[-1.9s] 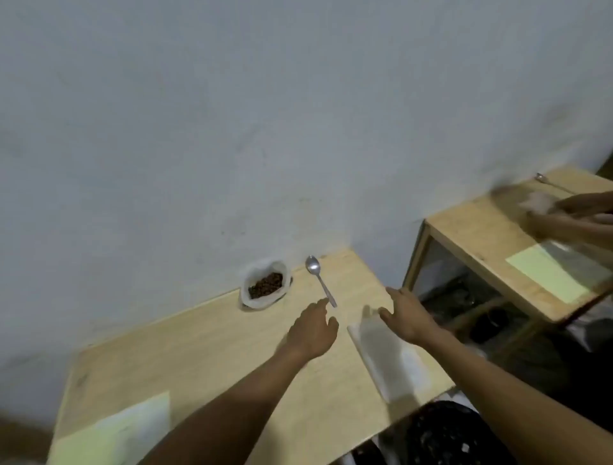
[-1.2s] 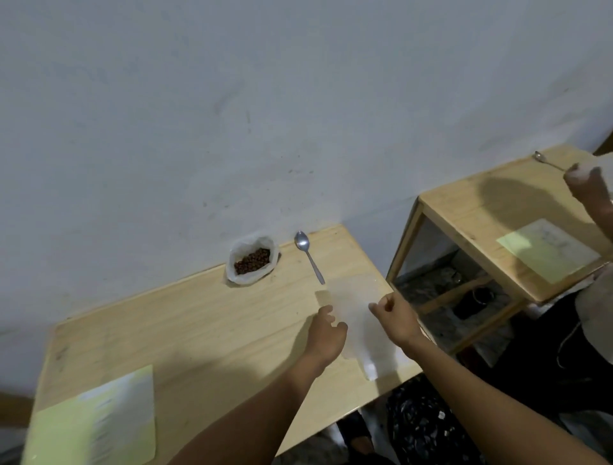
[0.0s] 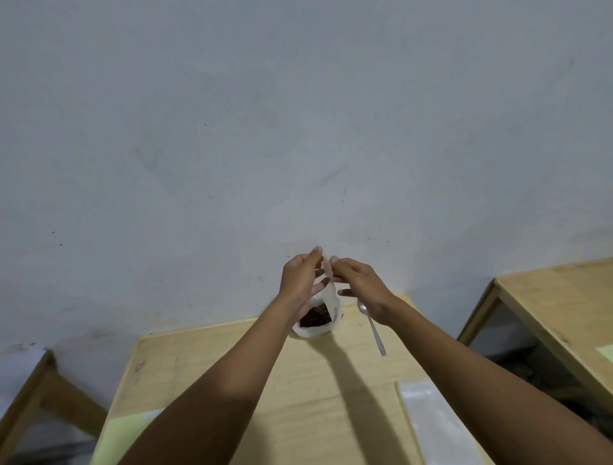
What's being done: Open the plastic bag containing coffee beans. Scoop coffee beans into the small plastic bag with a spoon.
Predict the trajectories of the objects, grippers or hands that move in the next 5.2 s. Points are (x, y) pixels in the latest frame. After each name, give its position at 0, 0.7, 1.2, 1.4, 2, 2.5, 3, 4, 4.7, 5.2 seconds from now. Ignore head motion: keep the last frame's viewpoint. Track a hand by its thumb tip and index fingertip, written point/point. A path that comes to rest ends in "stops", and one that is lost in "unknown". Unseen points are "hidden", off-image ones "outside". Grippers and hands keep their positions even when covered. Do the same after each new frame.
small translucent zip pouch: (329, 290) (329, 280) (327, 304) (330, 302) (309, 306) (304, 311) (338, 303) (289, 362) (286, 357) (285, 365)
metal spoon: (372, 325) (372, 325) (372, 325) (372, 325) (372, 325) (372, 325) (372, 325) (369, 320) (335, 301) (336, 317)
left hand: (320, 250)/(324, 262) (324, 253)/(326, 259) (325, 283)/(320, 286) (323, 284)/(317, 289) (299, 294)/(289, 300) (297, 300)/(299, 266) (337, 309)/(324, 281) (295, 359)/(272, 337) (293, 353)/(272, 337) (292, 360)/(268, 344)
right hand: (332, 257)/(322, 268) (335, 259)/(331, 266) (348, 285)/(349, 291) (355, 281)/(357, 290) (334, 278)/(325, 273) (334, 286)/(325, 284) (368, 283)/(363, 293) (379, 328)/(383, 329) (348, 287)/(345, 287) (351, 314)/(344, 313)

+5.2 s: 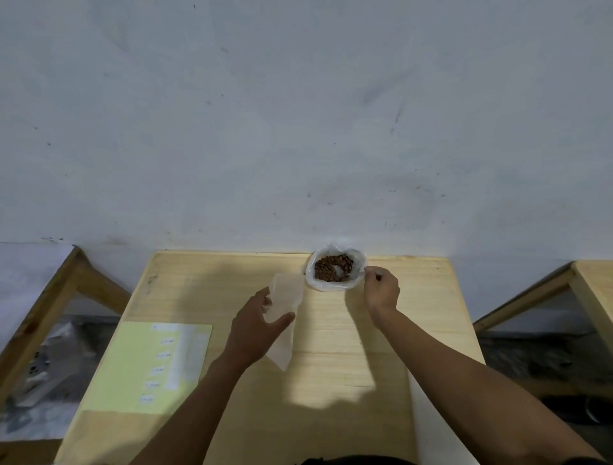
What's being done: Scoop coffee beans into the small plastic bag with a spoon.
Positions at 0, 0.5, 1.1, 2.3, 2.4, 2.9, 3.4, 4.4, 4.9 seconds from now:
small translucent zip pouch: (284, 316) (295, 315) (298, 292) (311, 309) (312, 307) (307, 301) (301, 285) (282, 298) (283, 291)
metal spoon: (354, 272) (357, 266) (354, 262) (352, 259) (346, 263) (357, 269) (357, 261) (360, 296) (357, 315)
left hand: (292, 313)/(272, 289) (305, 313)/(285, 283) (309, 293)/(291, 262) (317, 318)/(309, 282) (317, 315)/(310, 279) (311, 309)/(303, 276) (307, 290)/(294, 259) (291, 297)/(275, 272) (294, 291)/(275, 262)
right hand: (373, 272)/(365, 269) (384, 268)/(375, 264) (384, 261)/(376, 259) (368, 263)/(364, 259) (363, 267)/(358, 265) (378, 271)/(371, 267) (382, 265)/(375, 261) (395, 288)/(383, 287) (382, 301)/(387, 302)

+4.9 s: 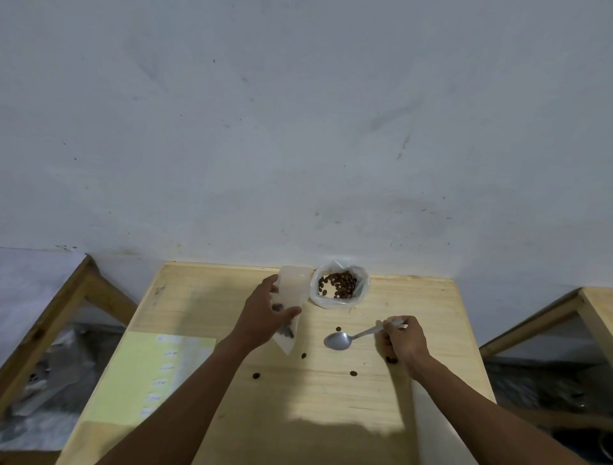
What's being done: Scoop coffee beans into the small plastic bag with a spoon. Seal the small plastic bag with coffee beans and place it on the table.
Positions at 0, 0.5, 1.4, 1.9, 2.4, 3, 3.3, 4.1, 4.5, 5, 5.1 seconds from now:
small translucent zip pouch: (289, 307) (309, 285) (316, 275) (324, 272) (314, 289) (263, 380) (245, 406) (281, 413) stops
small translucent zip pouch: (443, 430) (443, 430) (443, 430) (443, 430) (443, 430) (443, 430) (443, 430) (443, 430) (466, 456) (452, 392) (445, 374)
left hand: (300, 308)/(282, 278) (322, 294)/(300, 253) (312, 236)/(310, 244) (315, 246)/(305, 254) (299, 248)/(287, 260) (253, 373)/(252, 360) (229, 406)/(229, 388) (366, 354)/(363, 348) (435, 426)/(414, 403) (410, 356)/(408, 346) (401, 326)/(398, 318)
right hand: (387, 321)/(392, 322) (331, 275)/(332, 258) (334, 239)/(335, 239) (328, 244)/(328, 245) (332, 251)/(338, 254) (294, 366)/(296, 361) (280, 397)/(283, 373) (436, 369)/(445, 347) (461, 418)/(473, 417) (461, 356)/(466, 365) (448, 334)/(450, 344)

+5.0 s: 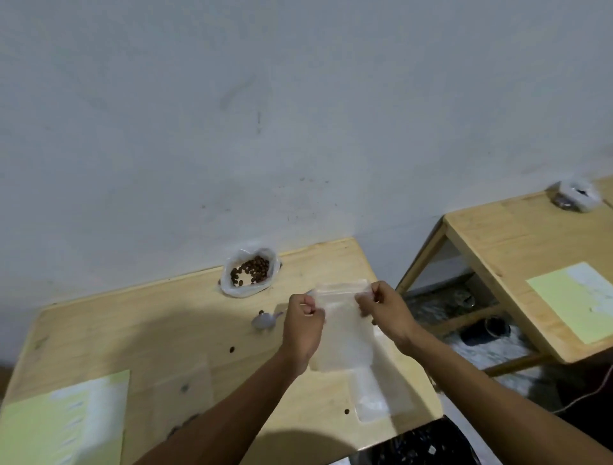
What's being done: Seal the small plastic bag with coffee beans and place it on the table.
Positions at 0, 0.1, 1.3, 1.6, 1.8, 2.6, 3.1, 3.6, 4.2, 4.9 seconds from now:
small translucent zip pouch: (342, 326) (329, 313) (238, 245) (243, 243) (248, 248) (246, 260) (243, 275) (232, 293) (199, 331) (204, 316)
metal spoon: (274, 317) (274, 317) (274, 317) (274, 317) (274, 317) (274, 317) (274, 317) (274, 317) (276, 313) (267, 258)
left hand: (321, 312)/(317, 304) (305, 288)/(301, 282) (242, 232)/(241, 228) (249, 241)/(249, 228) (245, 251)/(245, 234) (243, 261)/(235, 239) (269, 289)/(246, 262) (256, 310)/(225, 277) (210, 339)/(183, 317) (217, 323)/(196, 301)
right hand: (359, 297)/(366, 302) (343, 282)/(348, 289) (251, 238)/(247, 239) (257, 242)/(257, 245) (263, 243)/(269, 251) (265, 236)/(274, 242) (268, 247)/(261, 250) (254, 276)/(249, 278) (294, 306)/(287, 309) (304, 263)/(288, 260)

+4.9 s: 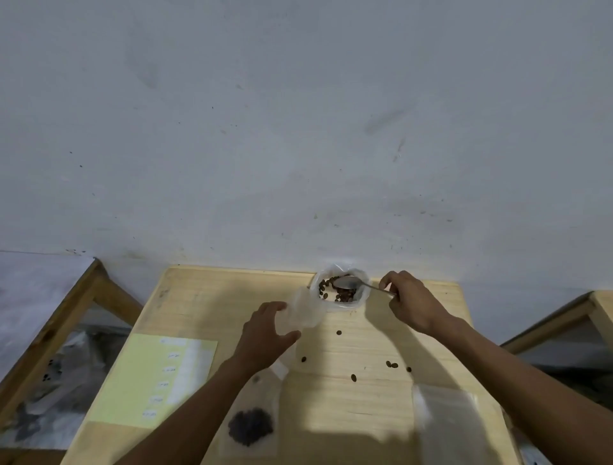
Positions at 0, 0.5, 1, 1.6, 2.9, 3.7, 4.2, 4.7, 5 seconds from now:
small translucent zip pouch: (295, 324) (331, 324) (341, 320) (322, 314) (311, 318) (329, 321) (323, 324) (319, 323) (317, 326)
metal spoon: (364, 284) (372, 273) (366, 292) (371, 284) (376, 271) (361, 297) (369, 290) (367, 299) (359, 297)
left hand: (300, 331)/(285, 303) (329, 335)/(325, 301) (339, 330)/(338, 297) (322, 326)/(315, 293) (315, 325)/(303, 297) (331, 331)/(324, 297) (324, 331)/(317, 298) (325, 328)/(314, 297) (323, 333)/(312, 302)
right hand: (400, 300)/(383, 291) (389, 276)/(379, 268) (384, 300)/(370, 299) (408, 284)/(394, 283) (403, 263)/(390, 263) (374, 300)/(361, 305) (404, 292)/(391, 289) (393, 289)/(380, 291) (385, 285)/(373, 289)

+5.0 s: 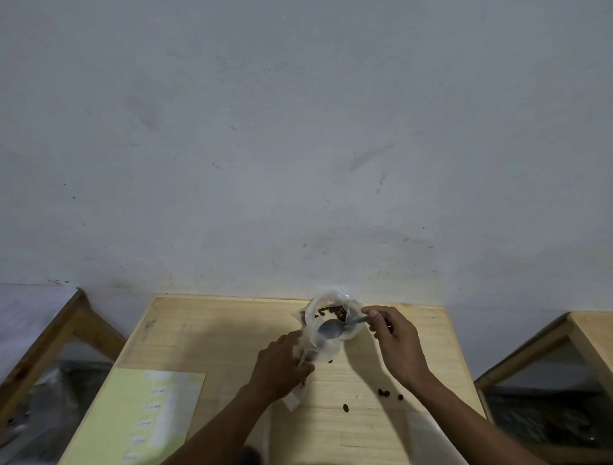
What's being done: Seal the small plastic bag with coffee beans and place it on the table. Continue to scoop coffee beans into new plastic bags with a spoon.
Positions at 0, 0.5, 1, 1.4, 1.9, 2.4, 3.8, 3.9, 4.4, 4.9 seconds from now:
small translucent zip pouch: (308, 355) (296, 369) (294, 362) (312, 347) (323, 347) (320, 355) (259, 406) (247, 420) (240, 428) (239, 426)
metal spoon: (350, 323) (369, 355) (361, 370) (357, 376) stops
left hand: (315, 362)/(303, 330) (302, 377)/(285, 343) (303, 371)/(282, 335) (321, 360)/(299, 322) (303, 341)/(300, 329) (308, 333)/(309, 338) (236, 400)/(238, 382) (225, 414)/(226, 395) (231, 432)/(218, 414) (300, 367)/(297, 345)
right hand: (374, 311)/(362, 315) (403, 335)/(389, 343) (390, 357)/(399, 345) (326, 345)/(326, 323) (339, 323)/(339, 330) (328, 336)/(337, 339) (284, 395)/(287, 378) (274, 416)/(275, 390) (245, 443)/(250, 402) (352, 373)/(358, 338)

